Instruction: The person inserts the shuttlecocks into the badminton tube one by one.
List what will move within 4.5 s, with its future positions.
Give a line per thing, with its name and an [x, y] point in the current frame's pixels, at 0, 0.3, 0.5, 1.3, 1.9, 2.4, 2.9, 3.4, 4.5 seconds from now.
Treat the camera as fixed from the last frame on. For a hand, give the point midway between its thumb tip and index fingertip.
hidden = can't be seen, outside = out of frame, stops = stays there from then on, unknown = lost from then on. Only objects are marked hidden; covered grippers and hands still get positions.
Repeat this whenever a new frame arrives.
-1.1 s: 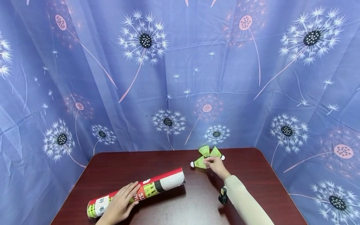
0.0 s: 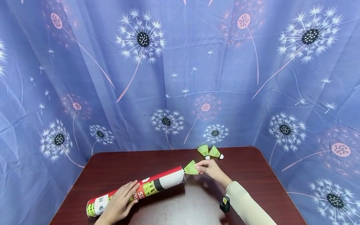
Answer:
yellow-green shuttlecock: [191, 169] [187, 170] [187, 171] [185, 173] [184, 173] [184, 175] [184, 174] hidden hidden
right hand: [198, 167] [193, 169] [191, 170] [186, 173] [185, 174] [186, 175] [187, 176] stops

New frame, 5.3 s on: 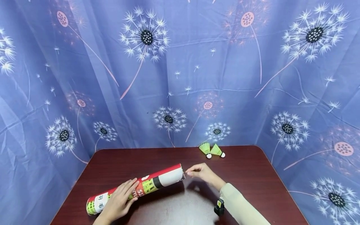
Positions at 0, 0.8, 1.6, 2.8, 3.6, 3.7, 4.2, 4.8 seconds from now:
yellow-green shuttlecock: [218, 151] [214, 151] [214, 153] [213, 152] [199, 162] [196, 163] [188, 168] [186, 171]
right hand: [189, 173] [213, 150] [217, 156] [217, 154] [205, 160] [203, 161] [192, 167] [191, 172]

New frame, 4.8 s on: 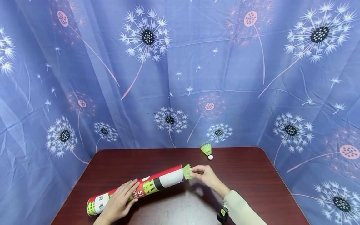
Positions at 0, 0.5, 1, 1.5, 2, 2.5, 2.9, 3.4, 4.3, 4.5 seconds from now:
right hand: [192, 173] [190, 173] [187, 174] [187, 176] [189, 177] [189, 178] [188, 177] [212, 156] stops

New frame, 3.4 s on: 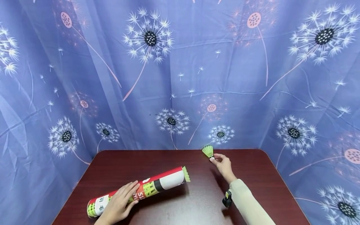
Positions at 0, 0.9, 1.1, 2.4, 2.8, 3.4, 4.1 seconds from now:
yellow-green shuttlecock: [209, 153] [209, 153] [208, 153] [210, 163] [208, 166] stops
right hand: [214, 158] [214, 159] [214, 159] [212, 174] [213, 175] [215, 162] [216, 167]

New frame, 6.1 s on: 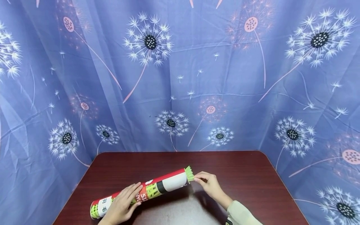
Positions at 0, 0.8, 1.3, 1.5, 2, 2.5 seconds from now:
red and white badminton tube: [139, 194] [140, 193] [139, 194] [138, 195] [135, 190] [130, 184]
left hand: [143, 195] [143, 194] [142, 195] [142, 195] [141, 190] [137, 181]
right hand: [195, 179] [190, 180] [189, 182] [190, 182] [207, 178] [216, 180]

